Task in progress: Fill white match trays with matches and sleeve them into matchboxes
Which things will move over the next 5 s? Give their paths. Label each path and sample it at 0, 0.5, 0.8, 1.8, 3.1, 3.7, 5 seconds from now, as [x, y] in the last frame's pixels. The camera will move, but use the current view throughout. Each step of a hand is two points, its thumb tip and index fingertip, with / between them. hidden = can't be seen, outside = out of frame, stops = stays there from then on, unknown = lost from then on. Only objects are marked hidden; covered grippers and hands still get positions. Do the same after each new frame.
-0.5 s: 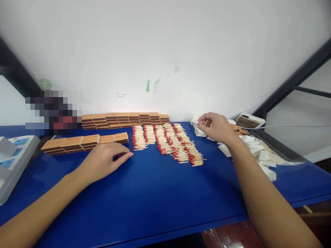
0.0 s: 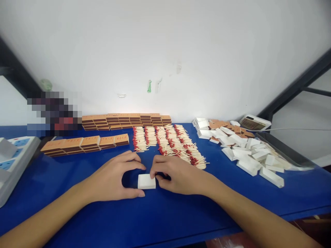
white match tray: [146, 181] [148, 175] stops
left hand: [142, 194]/[146, 173] [141, 183]/[144, 173] stops
right hand: [160, 177]/[151, 181] [205, 164]/[205, 161] [208, 164]/[211, 165] [216, 157]/[218, 160] [208, 163]/[209, 167] [203, 170]/[204, 169] [198, 170]/[202, 172]

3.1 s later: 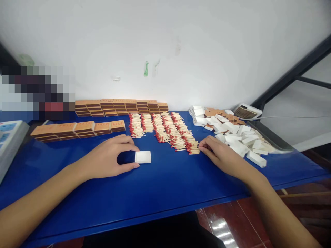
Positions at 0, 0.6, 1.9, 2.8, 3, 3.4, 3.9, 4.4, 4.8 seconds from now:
bunch of red-tipped matches: [194, 151] [194, 151] [192, 152] [192, 153] [192, 153] [191, 153] [169, 140] [145, 153] [143, 153]
right hand: [201, 147]/[202, 151] [196, 153]/[196, 153] [191, 154]/[195, 155] [194, 155]/[197, 159] [193, 157]/[196, 158] [191, 155]/[194, 157] [169, 144]/[172, 145] [148, 153]/[149, 155] [144, 155]/[147, 154]

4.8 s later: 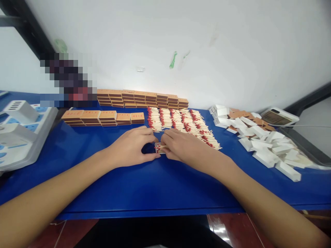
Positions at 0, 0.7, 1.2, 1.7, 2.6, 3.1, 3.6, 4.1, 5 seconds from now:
bunch of red-tipped matches: [162, 147] [163, 147] [168, 138] [167, 141] [163, 147] stops
right hand: [164, 149]/[167, 149] [162, 150]/[167, 150] [168, 140]/[171, 142] [169, 142]/[170, 146] [167, 147]/[162, 149] [168, 147]/[166, 148] [167, 147]/[167, 149] [167, 146]/[167, 149] [164, 146]/[170, 150]

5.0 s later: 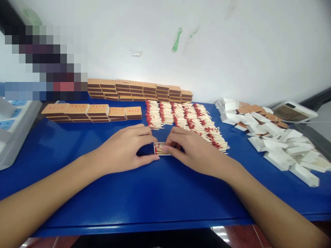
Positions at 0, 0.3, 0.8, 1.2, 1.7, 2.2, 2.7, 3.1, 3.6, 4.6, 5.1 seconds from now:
right hand: [164, 147]/[170, 151] [164, 147]/[165, 148] [168, 143]/[167, 146] [162, 147]/[165, 148] [168, 146]/[166, 150] [166, 148]/[162, 152] stops

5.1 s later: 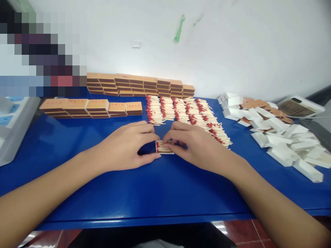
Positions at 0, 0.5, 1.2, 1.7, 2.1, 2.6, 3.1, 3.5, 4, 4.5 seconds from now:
white match tray: [165, 147] [164, 146] [163, 141] [163, 139] [162, 140] [162, 140] [162, 140] [162, 141] [164, 143] [168, 149]
single red-tipped match: hidden [202, 160] [168, 119] [163, 135] hidden hidden hidden hidden hidden hidden
small bunch of red-tipped matches: hidden hidden hidden [227, 146] [218, 145] [209, 144] [206, 148] [204, 152] [194, 144] [167, 148]
left hand: [159, 153]/[160, 146] [158, 152]/[157, 142] [157, 147]/[158, 139] [157, 146]/[157, 139] [157, 147]/[157, 138] [156, 146]/[156, 137] [156, 146]/[157, 136] [157, 146]/[157, 137] [158, 148]/[159, 139] [163, 155]/[162, 148]
right hand: [168, 144]/[163, 146] [203, 152]/[204, 149] [173, 119]/[172, 125] [166, 136]/[166, 136] [186, 123]/[184, 126] [212, 147]/[209, 147] [208, 150]/[209, 151] [203, 153]/[206, 154] [197, 147]/[200, 148] [171, 150]/[172, 149]

